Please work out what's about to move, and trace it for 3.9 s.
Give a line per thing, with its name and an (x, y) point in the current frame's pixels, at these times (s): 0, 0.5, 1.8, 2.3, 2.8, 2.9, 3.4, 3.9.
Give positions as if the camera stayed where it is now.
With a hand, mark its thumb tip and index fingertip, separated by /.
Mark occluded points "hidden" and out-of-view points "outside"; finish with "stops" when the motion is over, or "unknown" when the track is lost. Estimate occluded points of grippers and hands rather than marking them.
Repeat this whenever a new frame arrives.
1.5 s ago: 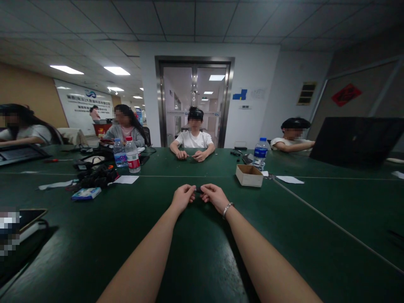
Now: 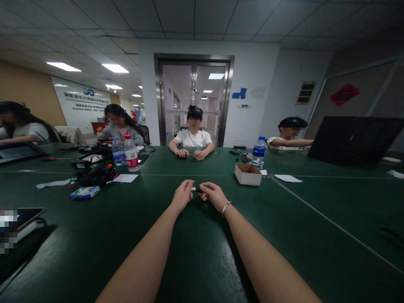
left hand: (192, 183)/(194, 184) (194, 184)/(193, 191) (195, 187)/(195, 187) (196, 186)/(195, 183) (196, 185)/(195, 188) (195, 185)/(194, 189) (199, 191)/(198, 190) (197, 187)/(197, 188)
right hand: (199, 187)/(200, 187) (199, 187)/(200, 187) (199, 189)/(200, 187) (199, 189)/(201, 186) (199, 190)/(201, 187) (198, 191)/(201, 188) (195, 197)/(196, 191) (192, 194)/(200, 190)

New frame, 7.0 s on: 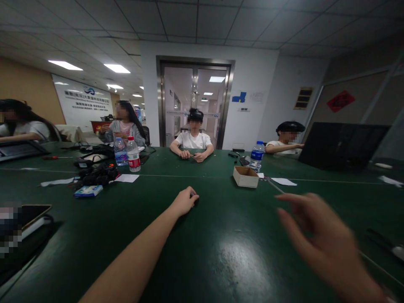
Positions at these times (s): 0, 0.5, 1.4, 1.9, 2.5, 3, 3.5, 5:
small black electronic device: (192, 194) (197, 190) (200, 188) (200, 188) (200, 189) (201, 187) stops
left hand: (198, 196)/(197, 196) (197, 184)/(196, 189) (196, 187)/(196, 186) (195, 186)/(196, 188) (196, 186)/(197, 188) (198, 189)/(199, 185) (198, 185)/(197, 188) (199, 185)/(197, 184)
right hand: (279, 216)/(275, 201) (200, 185)/(198, 190) (203, 188)/(205, 184) (203, 188)/(204, 184) (203, 189)/(204, 184) (203, 183)/(205, 188) stops

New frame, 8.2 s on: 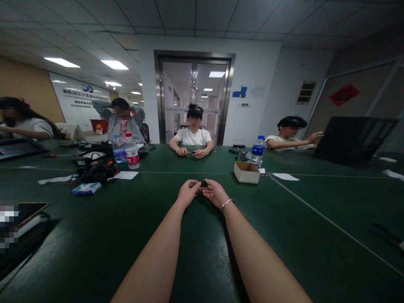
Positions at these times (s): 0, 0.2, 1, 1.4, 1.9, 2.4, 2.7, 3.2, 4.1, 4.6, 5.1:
left hand: (201, 184)/(199, 184) (200, 183)/(200, 186) (199, 186)/(199, 184) (196, 179)/(197, 183) (202, 187)/(198, 181) (196, 183)/(197, 180) (193, 179)/(196, 182) (195, 179)/(195, 187) (196, 182)/(197, 176) (195, 179)/(195, 188) (198, 184)/(198, 181)

